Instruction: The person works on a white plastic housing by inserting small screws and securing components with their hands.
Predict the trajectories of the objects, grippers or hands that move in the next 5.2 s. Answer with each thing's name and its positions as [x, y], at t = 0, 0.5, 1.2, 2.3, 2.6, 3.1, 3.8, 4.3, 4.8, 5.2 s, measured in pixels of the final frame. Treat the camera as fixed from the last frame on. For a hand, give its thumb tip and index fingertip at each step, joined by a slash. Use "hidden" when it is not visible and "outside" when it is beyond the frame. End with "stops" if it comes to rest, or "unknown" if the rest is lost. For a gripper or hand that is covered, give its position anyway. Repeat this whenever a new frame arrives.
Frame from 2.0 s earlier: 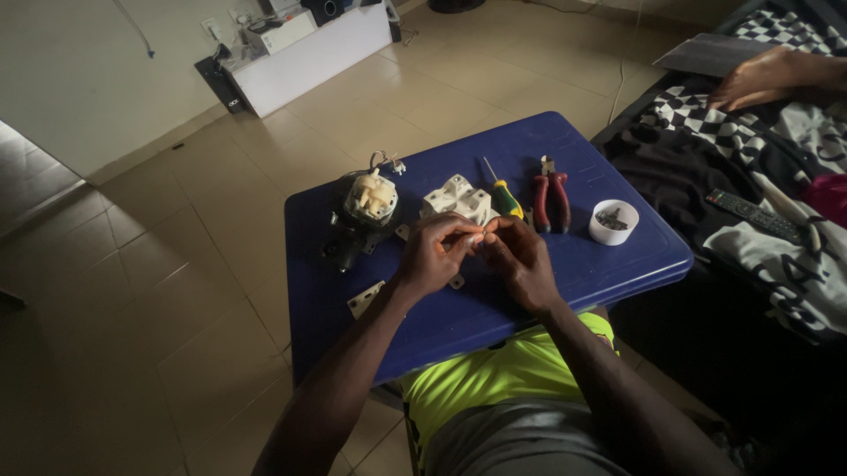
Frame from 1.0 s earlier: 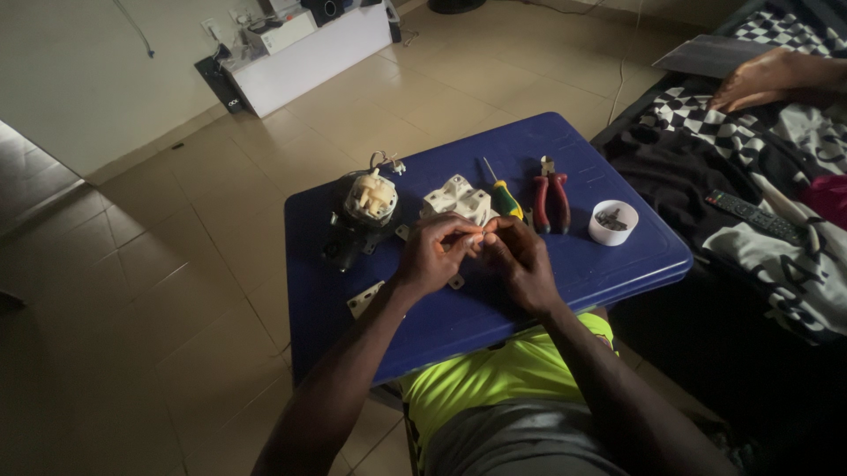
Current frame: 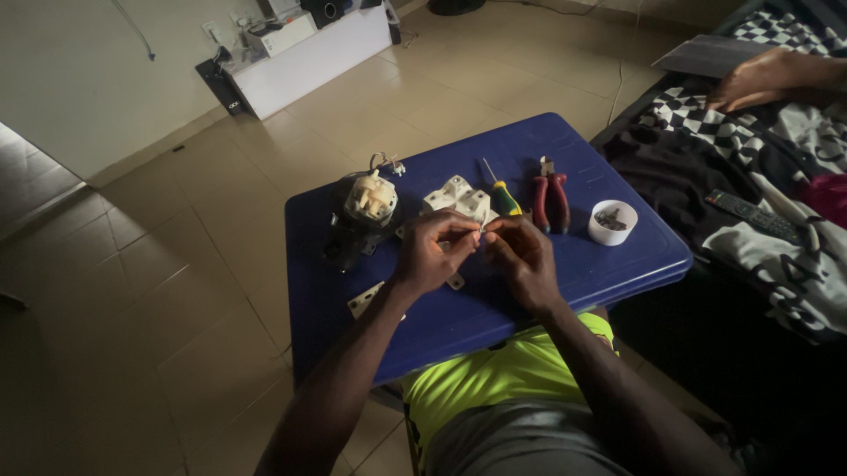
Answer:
white plastic housing: [458, 206] [458, 206] [458, 206] [458, 206] [458, 206] [458, 206] [458, 206] [461, 217] [470, 230] [477, 240]
left hand: [476, 236]/[477, 227] [477, 240]/[478, 229] [477, 238]/[478, 228] [477, 240]/[479, 231] [482, 238]/[480, 226] [412, 196]/[410, 186] [463, 219]/[437, 176] [466, 243]/[428, 176] [446, 255]/[440, 189] [447, 264]/[457, 198]
right hand: [489, 239]/[489, 230] [488, 241]/[491, 234] [490, 238]/[489, 233] [489, 241]/[489, 236] [497, 237]/[494, 231] [630, 201]/[637, 190] [611, 207]/[617, 199] [533, 239]/[527, 227] [536, 225]/[526, 224] [507, 261]/[489, 250]

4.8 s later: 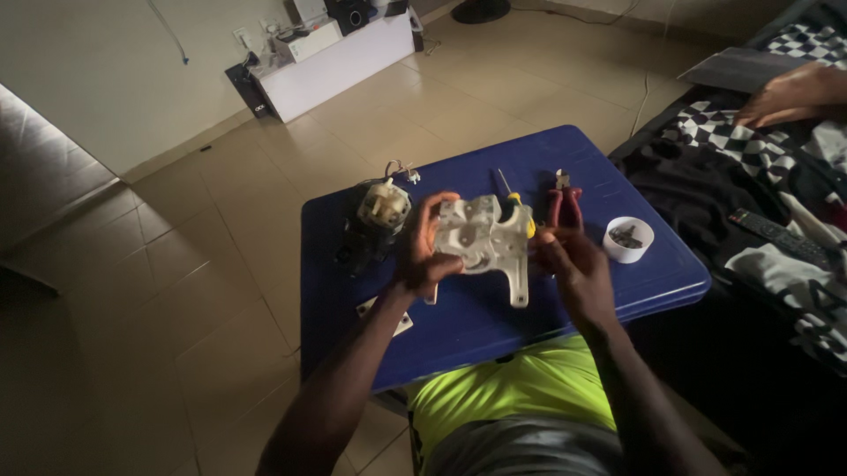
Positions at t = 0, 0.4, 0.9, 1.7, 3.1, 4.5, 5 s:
white plastic housing: [480, 241] [488, 251] [499, 243] [458, 251] [465, 258] [465, 261] [481, 260]
left hand: [457, 263]/[454, 197] [457, 272]/[471, 207] [468, 261]/[472, 192] [476, 249]/[460, 202] [469, 254]/[457, 213] [465, 263]/[463, 219] [486, 276]/[474, 211]
right hand: [549, 237]/[539, 236] [519, 272]/[501, 259] [516, 268]/[505, 257] [504, 279]/[488, 267] [494, 281]/[494, 269] [495, 284]/[495, 271] [541, 238]/[539, 228]

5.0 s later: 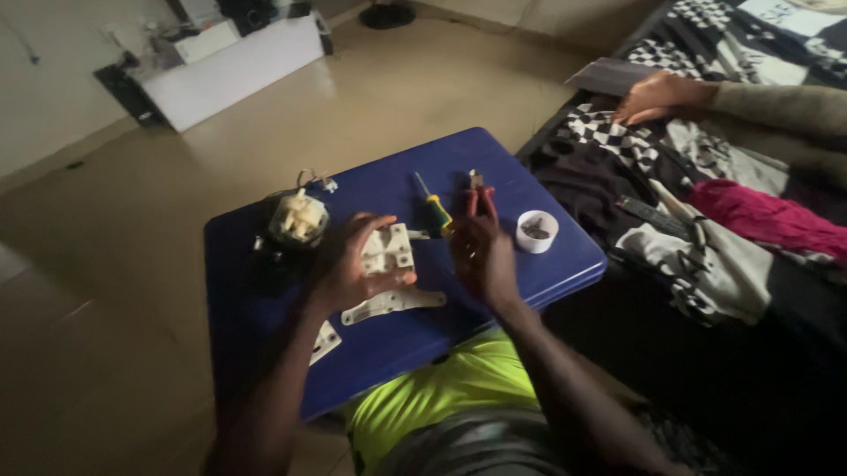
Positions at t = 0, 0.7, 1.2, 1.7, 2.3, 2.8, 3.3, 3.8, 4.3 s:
small metal wrench: [465, 247] [465, 247] [465, 248] [462, 257] [431, 257] [414, 248] [424, 251] [435, 255] [447, 259]
left hand: [409, 281]/[390, 219] [412, 273]/[393, 221] [407, 271]/[388, 220] [409, 279]/[393, 223] [397, 274]/[403, 217] [409, 275]/[397, 218] [404, 277]/[394, 222] [407, 272]/[395, 221] [389, 274]/[391, 222]
right hand: [459, 237]/[456, 227] [474, 261]/[463, 200] [474, 259]/[475, 243] [486, 254]/[483, 248] [435, 264]/[426, 252] [422, 263]/[410, 246] [423, 263]/[423, 263] [419, 279]/[415, 246] [443, 255]/[433, 243]

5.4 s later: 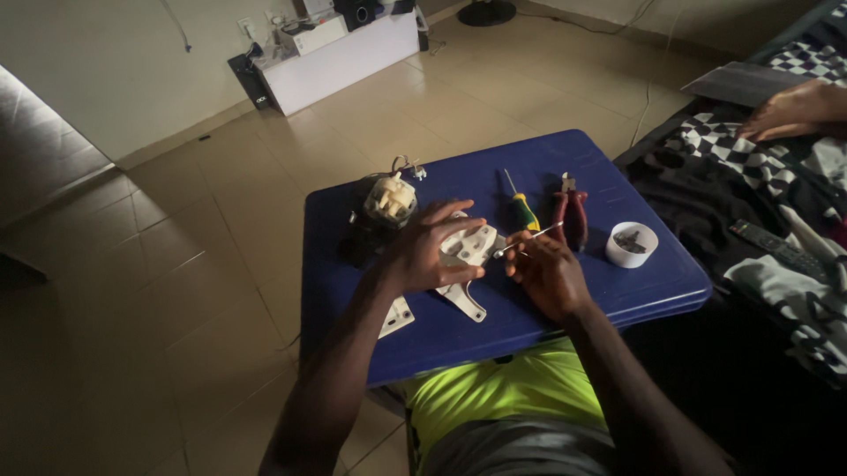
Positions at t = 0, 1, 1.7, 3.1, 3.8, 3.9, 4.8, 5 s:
white plastic housing: [464, 258] [467, 253] [468, 251] [474, 252] stops
small metal wrench: [528, 239] [525, 243] [520, 243] [532, 242] [519, 249] [521, 248] [493, 250] [517, 243]
left hand: [473, 273]/[480, 223] [480, 275]/[475, 204] [477, 270]/[471, 209] [473, 274]/[475, 209] [495, 273]/[474, 210] [494, 272]/[474, 211] [490, 265]/[475, 212] [497, 269]/[475, 212]
right hand: [530, 236]/[513, 245] [524, 239]/[507, 248] [518, 241]/[507, 253] [510, 242]/[509, 253] [516, 253]/[505, 253] [517, 251]/[507, 252] [488, 260]/[487, 253] [503, 252]/[511, 263]

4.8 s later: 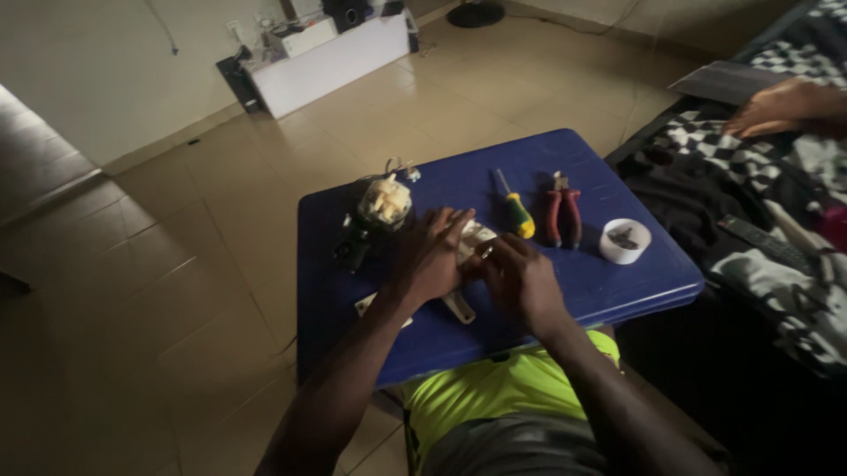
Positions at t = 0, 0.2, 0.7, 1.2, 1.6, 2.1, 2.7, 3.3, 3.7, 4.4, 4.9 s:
small metal wrench: [486, 251] [508, 244] [516, 251] [510, 238] [505, 251] [514, 246] [496, 244] [497, 250] [516, 247] stops
left hand: [483, 266]/[466, 213] [489, 270]/[466, 214] [484, 273]/[470, 210] [473, 262]/[471, 212] [487, 270]/[466, 212] [484, 268]/[467, 209] [458, 266]/[464, 210] [470, 262]/[465, 207] [482, 270]/[465, 209] stops
right hand: [480, 261]/[479, 255] [495, 253]/[503, 264] [525, 249]/[512, 252] [506, 237]/[505, 243] [499, 253]/[503, 260] [521, 243]/[512, 245] [497, 241]/[496, 250] [489, 260]/[486, 257] [520, 241]/[505, 250] stops

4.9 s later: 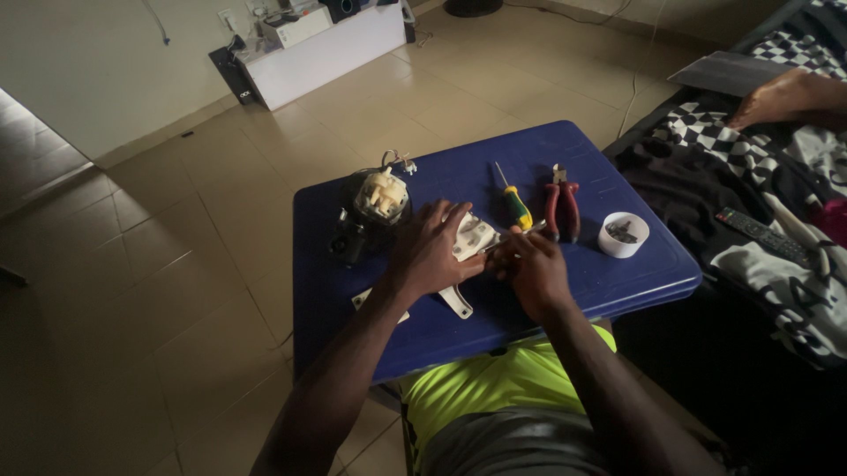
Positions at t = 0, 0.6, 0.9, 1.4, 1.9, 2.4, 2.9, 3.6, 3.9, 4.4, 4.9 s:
small metal wrench: [516, 237] [517, 233] [517, 230] [514, 238] [517, 235] [521, 231] [515, 239] [494, 236] [484, 253] [509, 236] [513, 236]
left hand: [480, 262]/[465, 202] [476, 263]/[461, 202] [463, 259]/[465, 199] [482, 260]/[466, 201] [474, 251]/[464, 199] [470, 268]/[464, 202] [487, 265]/[465, 203] [479, 258]/[464, 206] [473, 263]/[459, 204] [478, 264]/[461, 200] [482, 265]/[466, 204]
right hand: [516, 230]/[502, 239] [471, 267]/[466, 259] [505, 232]/[500, 249] [517, 231]/[502, 240] [467, 270]/[469, 257] [509, 231]/[500, 245] [521, 229]/[507, 240] [493, 233]/[493, 240] [471, 264]/[470, 257] [519, 223]/[502, 237] [517, 228]/[504, 242]

